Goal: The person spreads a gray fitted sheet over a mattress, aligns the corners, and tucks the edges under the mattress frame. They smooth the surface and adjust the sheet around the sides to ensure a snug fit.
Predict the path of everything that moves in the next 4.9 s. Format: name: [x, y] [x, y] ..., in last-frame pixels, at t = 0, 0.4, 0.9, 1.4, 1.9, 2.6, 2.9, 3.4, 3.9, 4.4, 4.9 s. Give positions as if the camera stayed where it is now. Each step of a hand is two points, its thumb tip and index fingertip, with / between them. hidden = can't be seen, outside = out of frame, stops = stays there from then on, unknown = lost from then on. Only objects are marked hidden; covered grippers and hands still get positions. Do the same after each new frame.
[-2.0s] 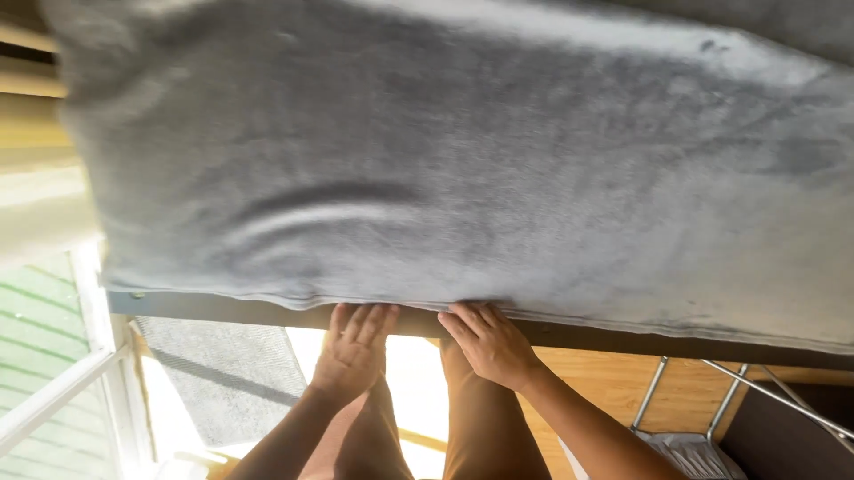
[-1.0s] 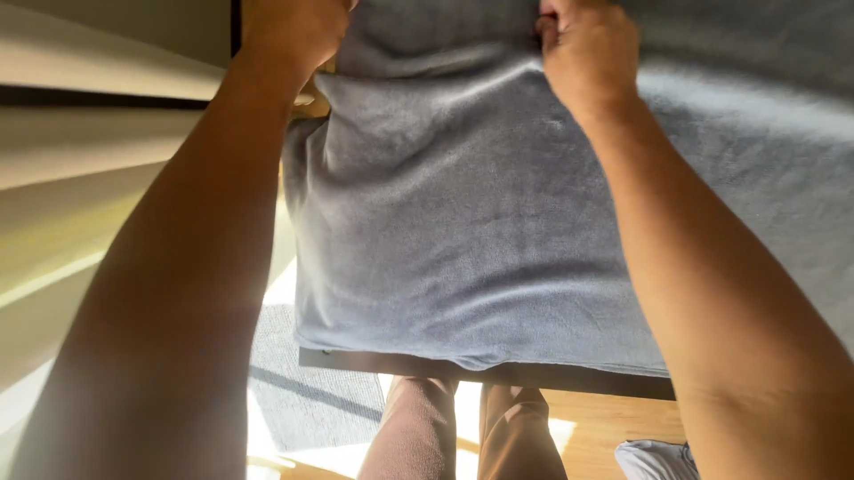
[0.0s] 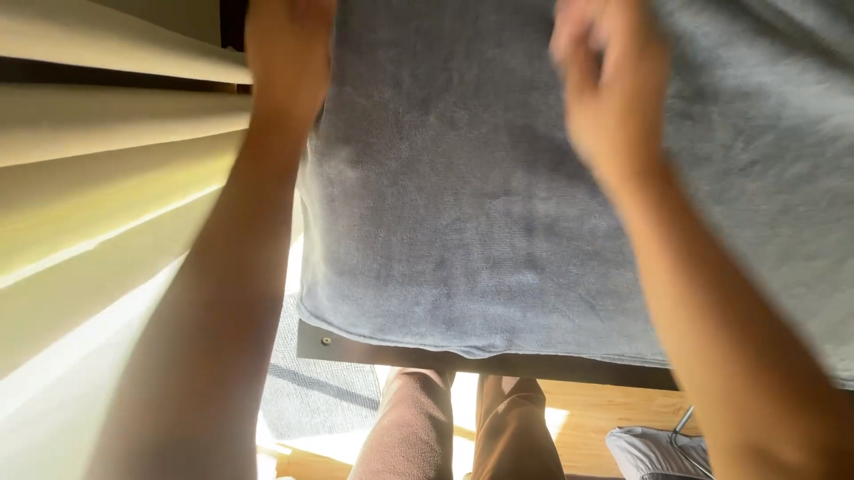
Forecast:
gray plush sheet: [494, 160] [583, 172] [601, 234] [599, 260] [597, 270] [597, 229] [601, 240] [600, 220] [608, 235] [613, 251] [624, 245]
right hand: [531, 139]/[528, 130] [464, 359]/[448, 346] [472, 355]/[456, 351] [472, 363]/[454, 361] [432, 395]/[419, 376] [422, 354]/[406, 320] [423, 352]/[410, 326] [415, 344]/[414, 325] [425, 361]/[415, 331] [485, 389]/[473, 375] [531, 383]/[520, 363]

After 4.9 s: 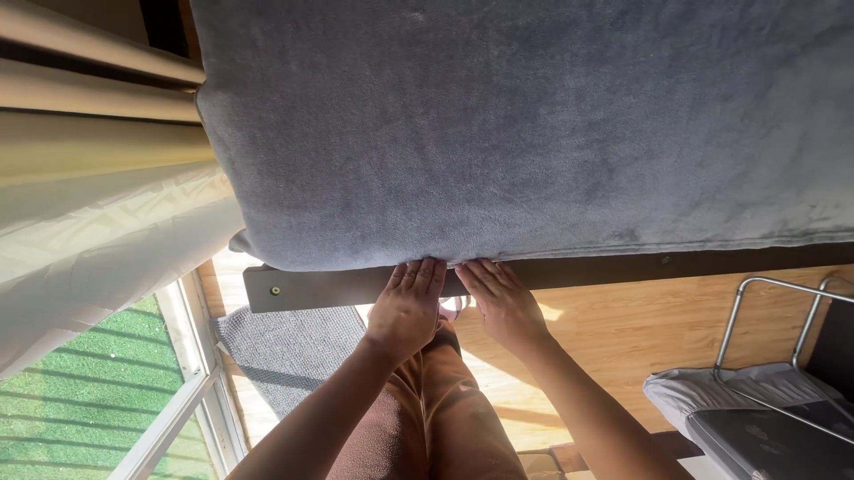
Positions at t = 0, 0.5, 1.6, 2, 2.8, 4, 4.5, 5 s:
gray plush sheet: [520, 127] [529, 125] [529, 112] [591, 114] [638, 107] [659, 103] [659, 87] [755, 101]
left hand: [436, 304]/[444, 262] [459, 285]/[444, 248] [536, 311]/[547, 269] [561, 288]/[574, 249] [589, 260]/[560, 252] [658, 273]/[655, 234] [692, 260]/[668, 237] [768, 267]/[766, 252]
right hand: [475, 289]/[454, 269] [476, 263]/[460, 250] [577, 263]/[556, 250] [603, 267]/[585, 248] [601, 246]/[592, 256] [690, 242]/[674, 234] [705, 237]/[687, 235] [835, 240]/[824, 227]

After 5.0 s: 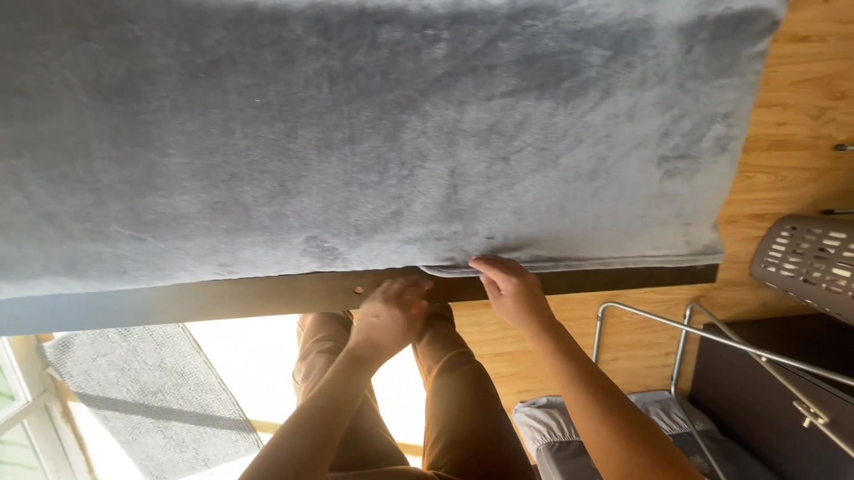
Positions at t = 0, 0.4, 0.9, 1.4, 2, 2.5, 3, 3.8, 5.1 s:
gray plush sheet: [380, 140] [403, 144] [397, 139] [410, 132] [446, 125] [464, 124] [460, 115] [498, 99] [568, 88]
left hand: [422, 302]/[423, 287] [456, 294]/[459, 261] [475, 288]/[460, 264] [470, 293]/[477, 265] [541, 295]/[541, 268] [577, 288]/[554, 256] [576, 263]/[570, 239] [654, 288]/[666, 263] [713, 192]/[703, 139]
right hand: [484, 276]/[470, 263] [487, 287]/[471, 264] [479, 281]/[467, 263] [478, 259]/[475, 260] [588, 288]/[579, 269] [584, 261]/[575, 250] [594, 251]/[589, 248] [691, 276]/[679, 256] [727, 240]/[726, 238]

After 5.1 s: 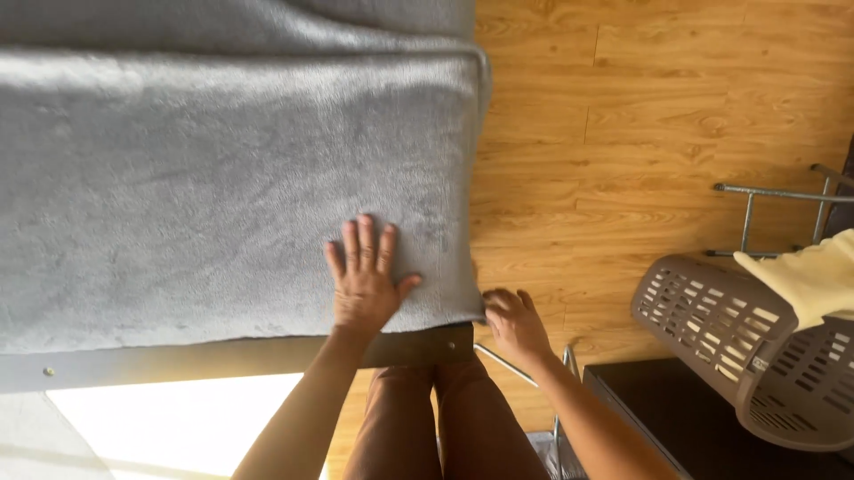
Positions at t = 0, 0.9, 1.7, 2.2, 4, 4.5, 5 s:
gray plush sheet: [247, 160] [161, 17] outside outside outside outside outside
left hand: [417, 276]/[387, 223] [456, 279]/[456, 216] unknown
right hand: [488, 313]/[487, 311] [442, 72]/[412, 30] outside outside outside outside outside

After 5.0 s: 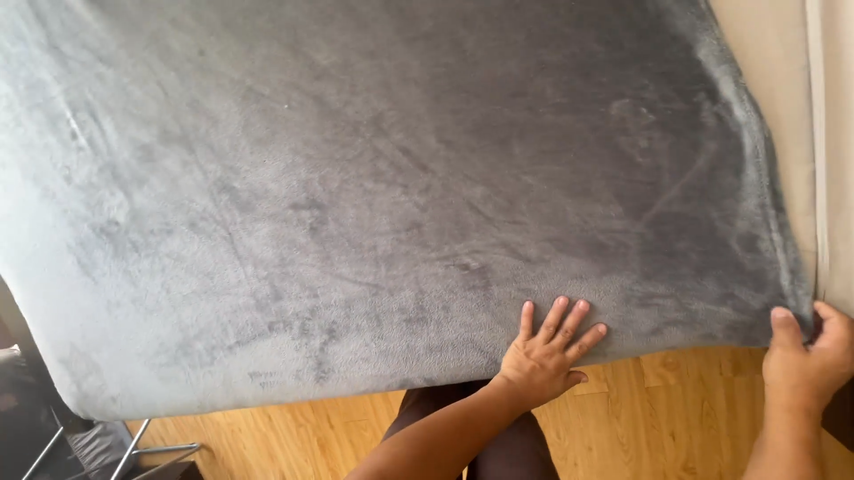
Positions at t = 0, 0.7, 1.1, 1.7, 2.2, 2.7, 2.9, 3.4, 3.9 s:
gray plush sheet: [387, 187] [472, 97] [514, 92] [399, 174] [404, 199] [415, 187] [430, 196] [436, 187] [451, 176]
left hand: [584, 380]/[602, 326] [714, 148]/[727, 145] [723, 144]/[728, 146] [676, 356]/[700, 298] [665, 364]/[716, 332] [744, 325]/[746, 301] [791, 292]/[771, 214] [782, 265]/[800, 227] [715, 155]/[665, 105]
right hand: [779, 311]/[807, 305] [758, 311]/[767, 304] [756, 312]/[769, 310] [800, 310]/[817, 303] outside outside outside outside outside

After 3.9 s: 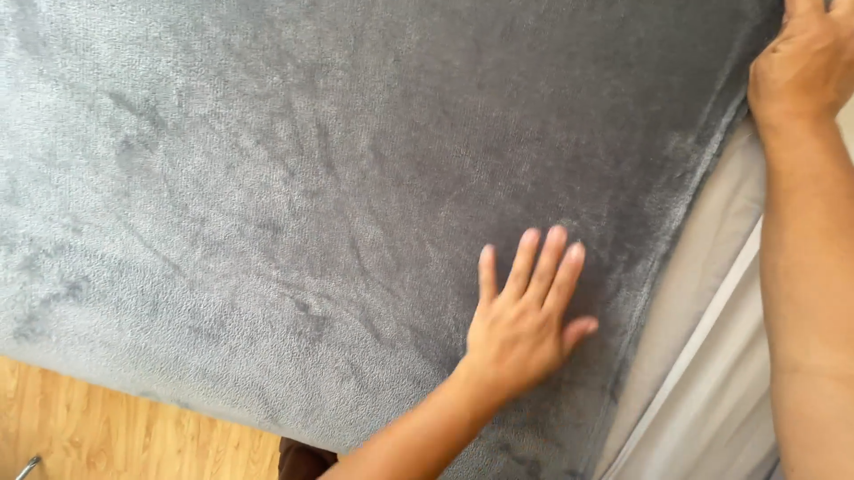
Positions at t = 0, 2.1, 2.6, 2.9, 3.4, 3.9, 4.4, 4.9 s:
gray plush sheet: [360, 187] outside outside outside outside outside [182, 148] [236, 189]
left hand: [596, 342]/[588, 270] outside outside outside outside outside outside outside
right hand: [793, 32]/[779, 11] outside outside/[232, 478] outside outside outside outside [42, 336]/outside

